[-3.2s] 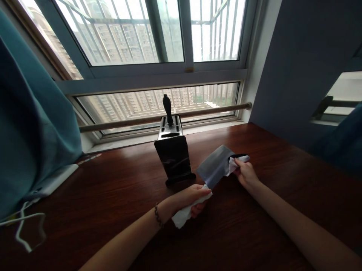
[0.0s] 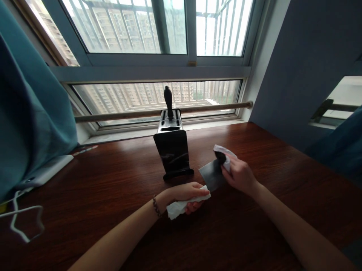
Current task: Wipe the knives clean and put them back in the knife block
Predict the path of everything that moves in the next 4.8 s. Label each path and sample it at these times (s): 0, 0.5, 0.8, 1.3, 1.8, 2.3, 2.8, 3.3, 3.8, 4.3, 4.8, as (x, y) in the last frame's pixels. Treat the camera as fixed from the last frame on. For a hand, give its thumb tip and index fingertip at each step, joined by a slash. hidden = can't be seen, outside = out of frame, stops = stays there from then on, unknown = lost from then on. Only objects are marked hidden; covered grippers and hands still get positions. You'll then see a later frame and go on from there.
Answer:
white and black cleaning cloth: (224, 157) (210, 168) (224, 158) (238, 161) (240, 164) (215, 170) (213, 172) (245, 172) (214, 170) (229, 162) (241, 167)
right hand: (223, 168)/(220, 161) (210, 183)/(203, 177) (218, 168)/(215, 161) (228, 160)/(230, 164) (228, 164)/(230, 168) (214, 180)/(216, 182) (214, 184)/(216, 187) (232, 171)/(233, 174) (213, 184)/(213, 186) (219, 169)/(217, 164) (227, 168)/(229, 172)

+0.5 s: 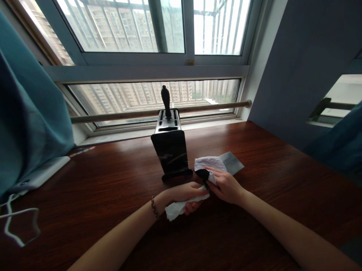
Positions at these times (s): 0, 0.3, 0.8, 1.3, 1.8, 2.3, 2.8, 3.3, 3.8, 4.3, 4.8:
white and black cleaning cloth: (209, 168) (223, 158) (237, 160) (239, 164) (215, 169) (212, 172) (245, 171) (214, 170) (229, 162) (240, 167) (212, 171)
right hand: (209, 183)/(203, 177) (217, 168)/(214, 161) (227, 160)/(229, 163) (227, 164)/(229, 167) (213, 180)/(215, 182) (213, 184)/(216, 187) (231, 171)/(233, 174) (212, 185)/(212, 186) (219, 168)/(216, 164) (226, 168)/(229, 171) (208, 187)/(208, 187)

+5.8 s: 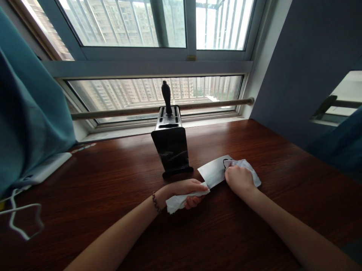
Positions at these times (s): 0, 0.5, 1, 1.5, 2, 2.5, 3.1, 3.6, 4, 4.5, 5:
steel cleaver with white-wrapped handle: (208, 182) (207, 182) (207, 182) (209, 174) (207, 177) stops
white and black cleaning cloth: (244, 170) (231, 164) (219, 162) (237, 147) (237, 151) (235, 152) (236, 149) (226, 156) (212, 171) (229, 162) (245, 173)
left hand: (209, 190)/(202, 196) (209, 190)/(201, 195) (209, 189)/(201, 196) (200, 191)/(199, 191) (188, 180)/(187, 182) (203, 190)/(198, 186) (203, 181)/(197, 188) (202, 180)/(195, 187) stops
right hand: (231, 170)/(231, 174) (222, 171)/(221, 169) (215, 172)/(208, 164) (244, 143)/(239, 147) (241, 155)/(237, 153) (238, 156)/(235, 154) (236, 148)/(235, 149) (227, 158)/(226, 163) (209, 189)/(200, 185) (221, 170)/(215, 168) (228, 170)/(227, 172)

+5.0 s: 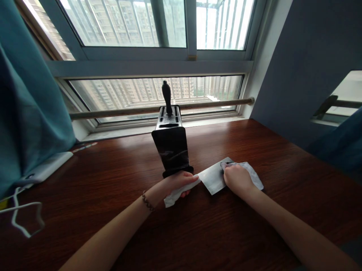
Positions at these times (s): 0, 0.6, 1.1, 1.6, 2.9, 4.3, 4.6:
white and black cleaning cloth: (244, 172) (235, 178) (242, 170) (249, 163) (241, 176) (249, 170) (237, 170)
right hand: (228, 170)/(227, 172) (222, 181)/(219, 181) unknown

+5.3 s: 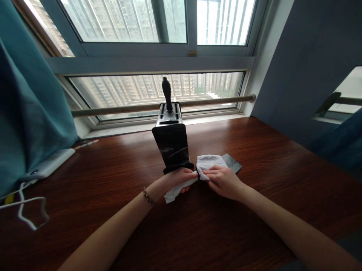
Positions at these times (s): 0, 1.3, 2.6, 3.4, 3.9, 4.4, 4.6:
white and black cleaning cloth: (210, 165) (224, 159) (239, 159) (216, 163) (236, 157) (224, 158) (218, 161)
right hand: (209, 180)/(202, 179) (218, 166)/(213, 165) (227, 162)/(227, 164) (212, 173)/(206, 173) (225, 160)/(224, 162) (216, 166)/(215, 169) (211, 171)/(208, 173)

